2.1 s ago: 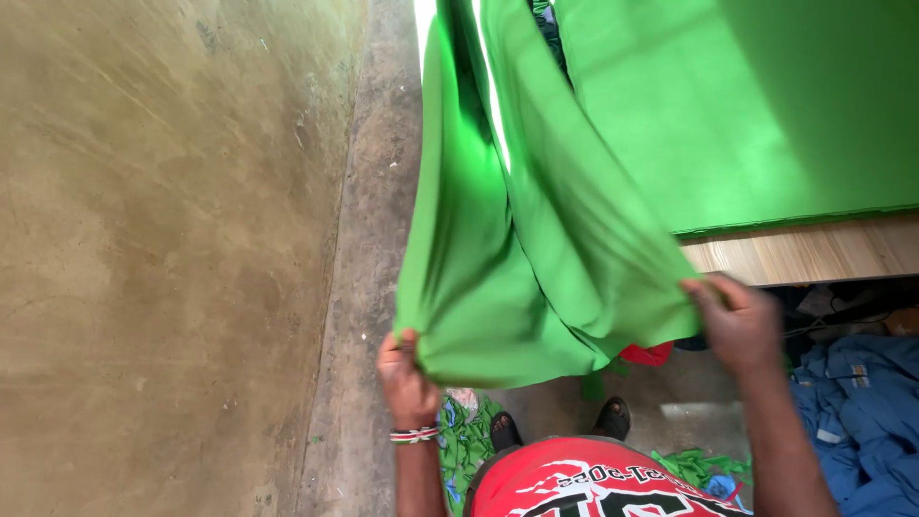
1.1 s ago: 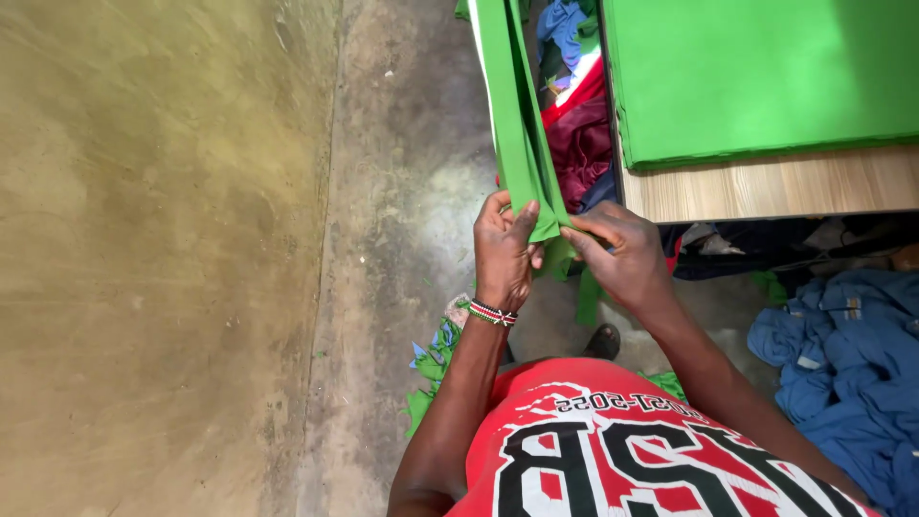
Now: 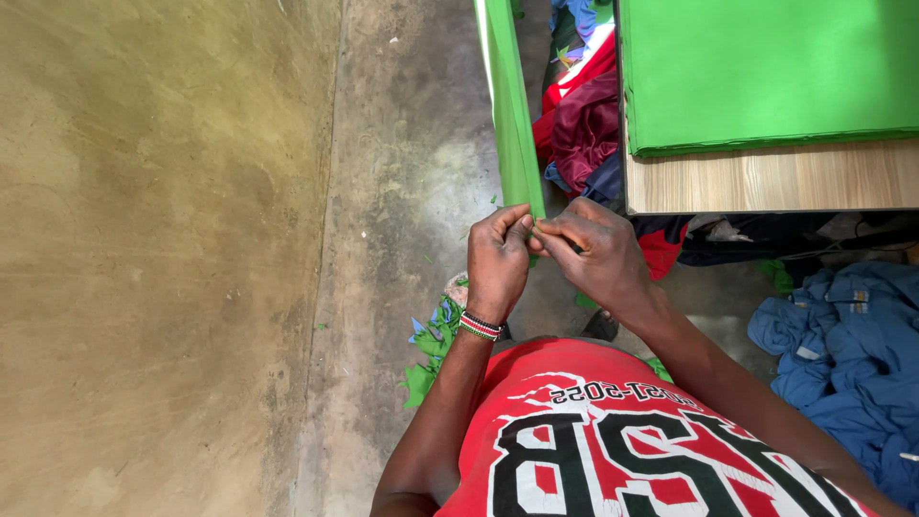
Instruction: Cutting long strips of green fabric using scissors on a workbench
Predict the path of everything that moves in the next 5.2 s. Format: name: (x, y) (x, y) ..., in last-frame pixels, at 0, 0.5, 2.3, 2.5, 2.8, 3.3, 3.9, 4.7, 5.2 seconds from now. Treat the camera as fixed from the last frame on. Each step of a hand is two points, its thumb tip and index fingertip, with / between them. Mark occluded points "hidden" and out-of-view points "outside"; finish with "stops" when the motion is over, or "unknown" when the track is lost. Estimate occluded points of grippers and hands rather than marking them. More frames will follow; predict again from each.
large green fabric sheet: (510, 103) (496, 63) outside outside outside outside outside outside outside
left hand: (528, 218)/(534, 210) (512, 205)/(522, 218) unknown
right hand: (542, 230)/(536, 226) (560, 227)/(550, 214) outside outside outside outside outside outside outside

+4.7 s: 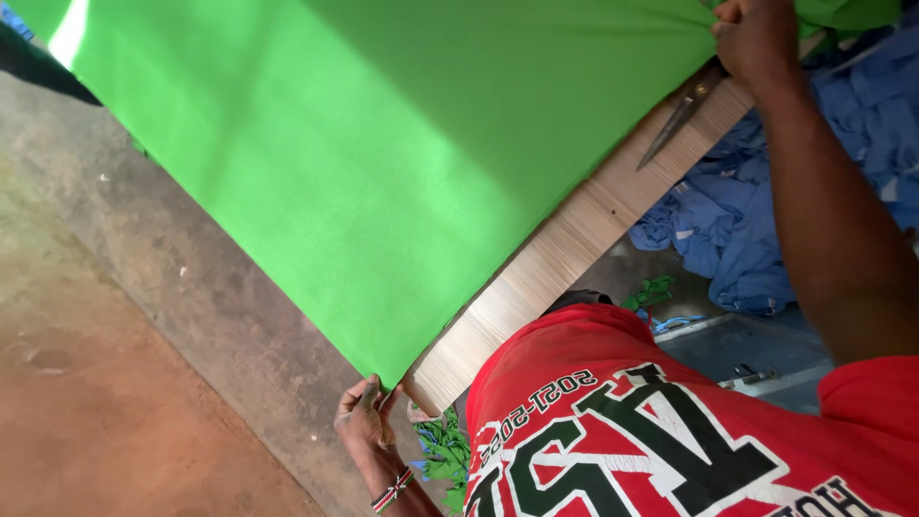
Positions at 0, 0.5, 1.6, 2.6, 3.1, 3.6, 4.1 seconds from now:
large green fabric sheet: (388, 129) (395, 133) (398, 65) stops
left hand: (373, 381)/(371, 383) (373, 379)/(371, 383) (370, 308)/(321, 306) (367, 308)/(315, 305) stops
right hand: (721, 26)/(724, 29) (720, 30)/(728, 35) (578, 87)/(597, 45) (478, 298)/(454, 66) (489, 203)/(475, 97) (497, 221)/(481, 124) (494, 224)/(477, 129)

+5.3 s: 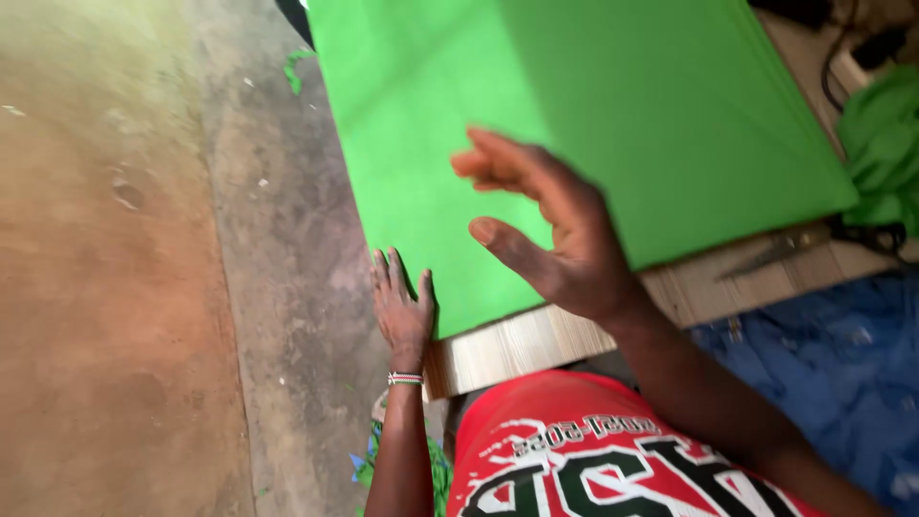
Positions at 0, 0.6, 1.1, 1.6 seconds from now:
left hand: (425, 275)/(389, 251) (420, 291)/(380, 279) (404, 319)/(405, 304) (395, 320)/(398, 300)
right hand: (476, 228)/(476, 136) (508, 265)/(521, 221) (549, 282)/(537, 269) (555, 345)/(563, 323)

